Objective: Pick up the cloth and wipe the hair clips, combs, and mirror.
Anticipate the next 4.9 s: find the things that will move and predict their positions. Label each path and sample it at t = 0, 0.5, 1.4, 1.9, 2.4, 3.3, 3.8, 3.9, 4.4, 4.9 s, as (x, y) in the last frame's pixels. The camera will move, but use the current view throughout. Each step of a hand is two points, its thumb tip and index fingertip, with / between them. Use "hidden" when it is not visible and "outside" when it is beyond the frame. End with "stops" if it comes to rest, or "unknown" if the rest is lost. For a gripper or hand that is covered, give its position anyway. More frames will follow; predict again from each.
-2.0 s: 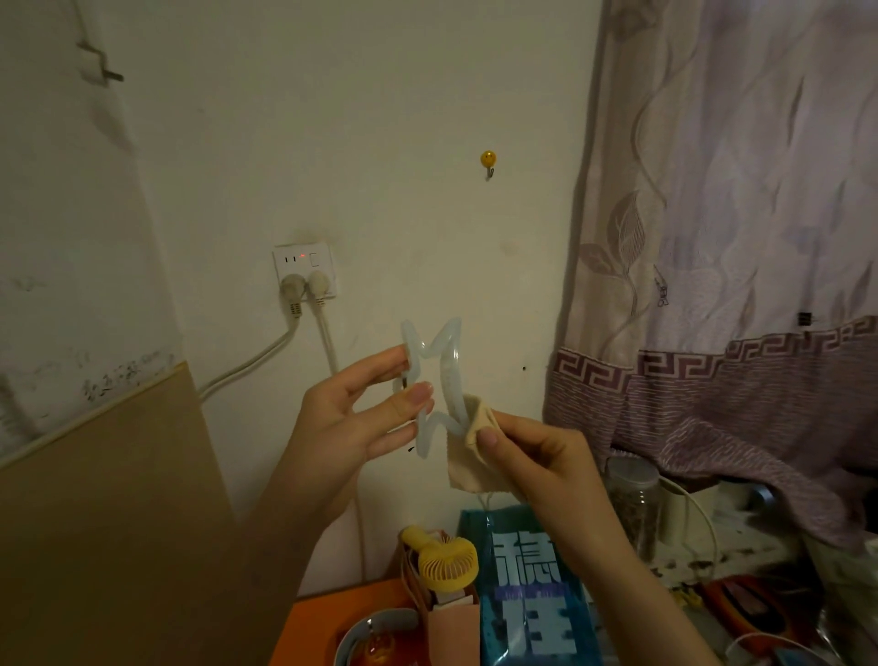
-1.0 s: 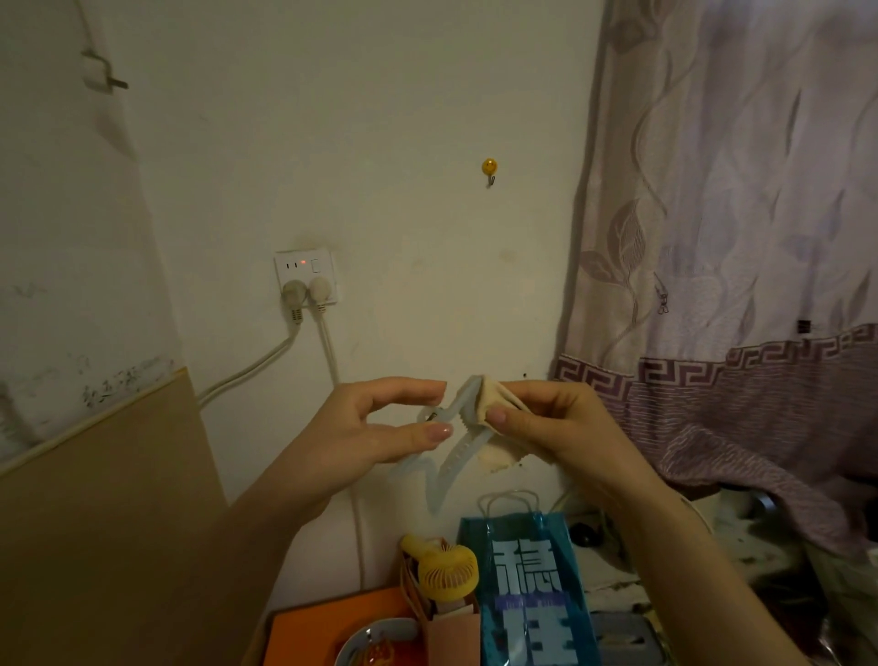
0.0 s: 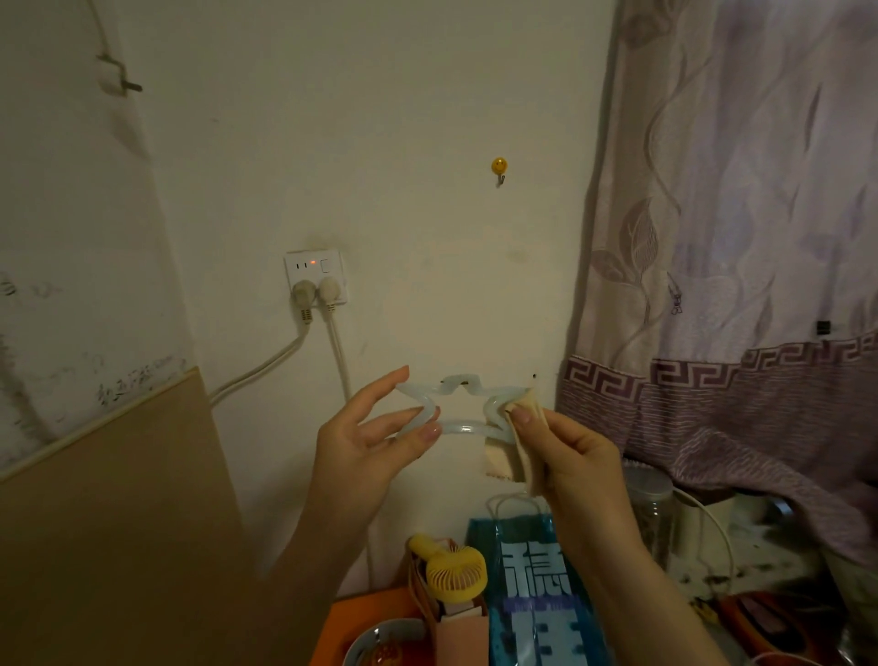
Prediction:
beige cleaning cloth: (516, 442) (519, 432) (532, 453) (513, 430) (527, 458) (488, 426) (508, 459) (506, 474) (507, 473) (518, 464)
pale blue star-shaped hair clip: (460, 409) (464, 424) (454, 422) (467, 440) (450, 435) (479, 482) (459, 473) (461, 475) (453, 465) (469, 453)
left hand: (439, 434)/(414, 370) (445, 436)/(424, 369) (432, 420)/(417, 364) (457, 441)/(446, 383) (430, 427)/(418, 373) (460, 458)/(441, 395) (437, 451)/(439, 415) (436, 454)/(439, 418) (424, 440)/(423, 402) (466, 463)/(456, 433)
right hand: (516, 415)/(499, 410) (519, 424)/(496, 404) (538, 436)/(515, 421) (493, 427)/(492, 394) (525, 453)/(514, 425) (478, 415)/(465, 408) (513, 435)/(489, 448) (501, 450)/(477, 461) (491, 457)/(480, 456) (497, 440)/(494, 436)

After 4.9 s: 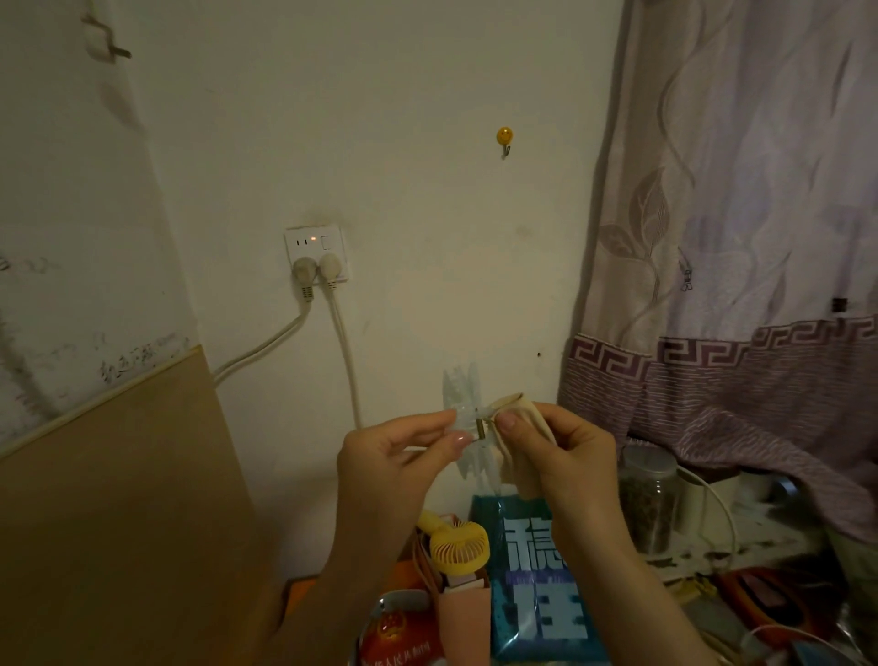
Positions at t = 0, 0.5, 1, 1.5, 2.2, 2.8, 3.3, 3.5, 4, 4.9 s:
beige cleaning cloth: (519, 439) (525, 463) (506, 475) (526, 460) (505, 479) (504, 489) (516, 532) (546, 576) outside outside
pale blue star-shaped hair clip: (469, 428) (458, 438) (461, 450) (454, 451) (474, 458) (478, 471) (480, 515) (504, 562) outside outside
left hand: (466, 439)/(456, 409) (438, 436)/(440, 423) (441, 447)/(440, 431) (420, 447)/(425, 433) (438, 456)/(449, 442) (486, 487)/(479, 437) (484, 540)/(480, 479) (512, 579)/(499, 535) outside/(676, 645) outside
right hand: (498, 416)/(495, 411) (509, 437)/(498, 445) (482, 452)/(477, 450) (528, 434)/(509, 436) (497, 441)/(461, 449) (500, 457)/(472, 450) (520, 494)/(492, 504) (555, 533)/(538, 564) outside outside

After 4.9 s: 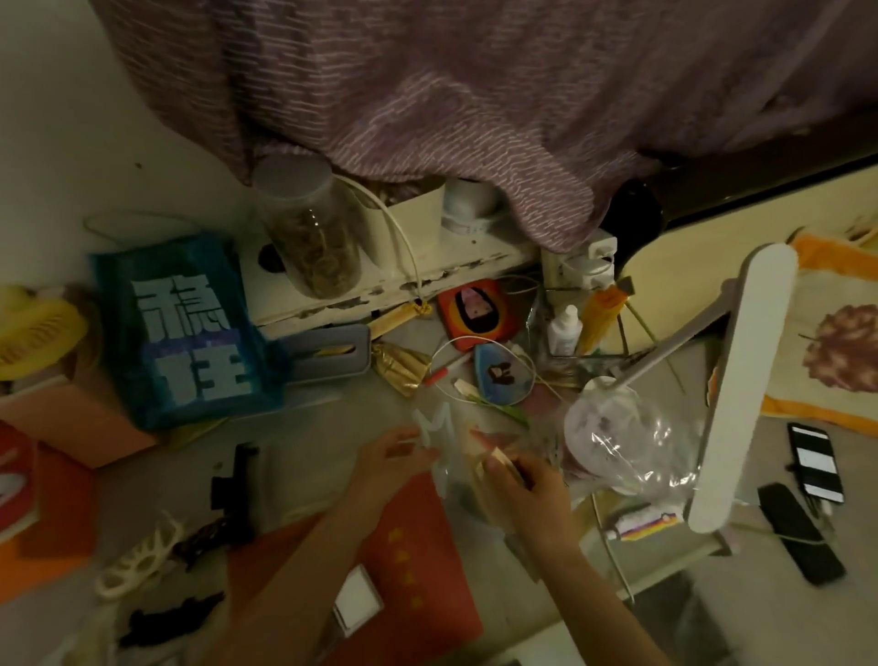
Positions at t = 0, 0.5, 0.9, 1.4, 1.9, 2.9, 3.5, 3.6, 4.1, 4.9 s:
beige cleaning cloth: (494, 474) (493, 485) (495, 489) (487, 501) (386, 567) outside outside outside outside outside
pale blue star-shaped hair clip: (444, 439) (458, 427) stops
left hand: (437, 450)/(427, 431) (457, 441)/(454, 422) (457, 427)/(448, 421) (425, 443)/(410, 425) (286, 532)/(266, 515) outside outside outside outside outside
right hand: (486, 459)/(486, 475) (490, 464)/(490, 475) (494, 466)/(494, 477) (485, 475)/(484, 487) (375, 534)/(380, 547) outside outside outside outside outside

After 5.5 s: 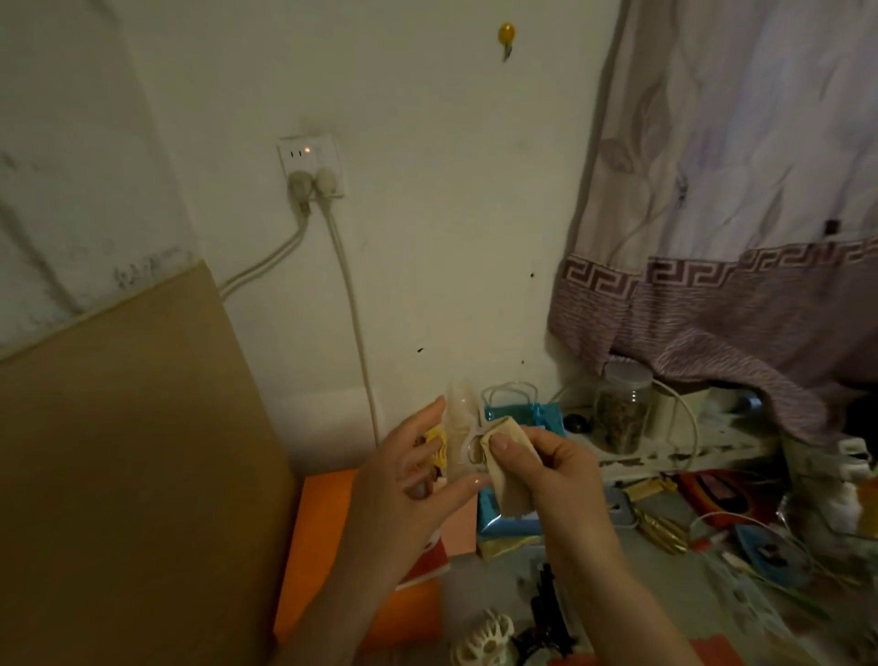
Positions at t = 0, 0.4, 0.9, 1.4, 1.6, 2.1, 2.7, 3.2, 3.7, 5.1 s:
beige cleaning cloth: (509, 464) (511, 440) (504, 452) (488, 465) (504, 460) (504, 426) (497, 458) (500, 452) (495, 460) (522, 309)
translucent beige triangular hair clip: (465, 437) (467, 406) (460, 416) (446, 425) (441, 422) (465, 442) (478, 449) (473, 444) (455, 396) (447, 243)
left hand: (494, 480)/(455, 401) (476, 420)/(475, 397) (449, 417)/(447, 399) (448, 423)/(430, 413) (415, 421)/(417, 403) (435, 433)/(442, 421) (446, 437)/(460, 429) (478, 461)/(471, 404) (445, 400)/(438, 361) (419, 243)/(412, 213)
right hand: (491, 439)/(482, 445) (491, 412)/(485, 417) (483, 425)/(479, 422) (469, 439)/(464, 437) (494, 433)/(485, 438) (506, 392)/(491, 413) (490, 418)/(467, 429) (490, 422)/(466, 428) (492, 433)/(463, 439) (528, 270)/(493, 290)

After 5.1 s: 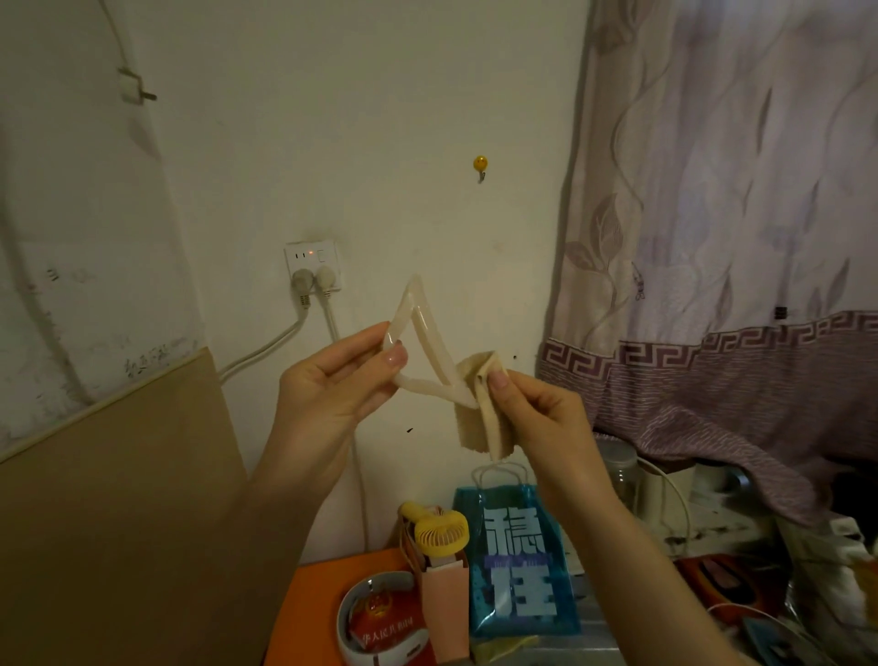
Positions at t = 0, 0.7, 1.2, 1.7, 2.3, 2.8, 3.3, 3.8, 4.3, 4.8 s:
beige cleaning cloth: (487, 405) (467, 409) (475, 423) (507, 413) (500, 416) (493, 422) (479, 455) (491, 452) (480, 456) (493, 453)
translucent beige triangular hair clip: (423, 350) (428, 369) (421, 409) (417, 413) (451, 426) (452, 421) (445, 415) (441, 426) (440, 438) (435, 455)
left hand: (396, 355)/(394, 326) (414, 386)/(406, 345) (419, 393)/(408, 354) (391, 401)/(374, 367) (434, 432)/(414, 401) (452, 453)/(446, 405) (432, 434)/(432, 395) (419, 432)/(423, 413) (440, 464)/(428, 425) (419, 454)/(413, 431)
right hand: (491, 373)/(462, 389) (459, 399)/(447, 364) (460, 426)/(444, 390) (514, 403)/(492, 388) (502, 399)/(475, 399) (490, 405)/(463, 405) (483, 434)/(457, 445) (478, 437)/(464, 436) (463, 440)/(456, 439) (486, 432)/(470, 444)

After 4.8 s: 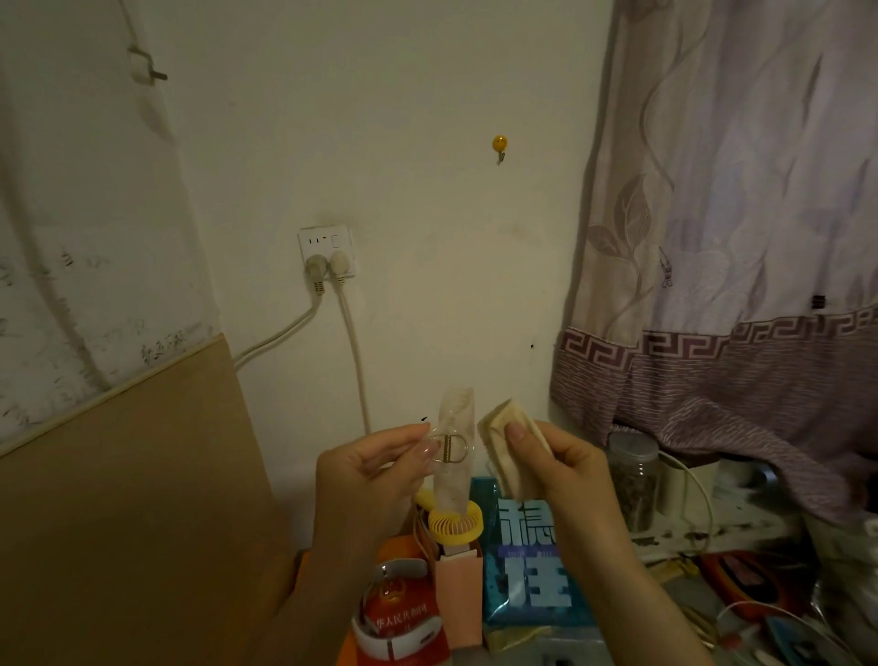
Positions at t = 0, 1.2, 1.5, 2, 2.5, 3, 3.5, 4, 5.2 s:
beige cleaning cloth: (513, 448) (496, 463) (497, 490) (504, 490) (517, 557) (595, 650) outside outside outside
translucent beige triangular hair clip: (453, 449) (471, 444) (454, 441) (457, 471) (466, 497) (529, 578) (661, 659) outside outside
left hand: (435, 448)/(429, 423) (472, 459)/(467, 427) (450, 450)/(440, 440) (447, 471)/(437, 453) (458, 503)/(447, 486) (512, 567)/(513, 560) (644, 638)/(633, 628) outside outside
right hand: (506, 426)/(489, 437) (491, 436)/(464, 434) (481, 480)/(463, 454) (491, 477)/(474, 462) (503, 541)/(487, 547) (576, 629)/(570, 641) outside outside outside

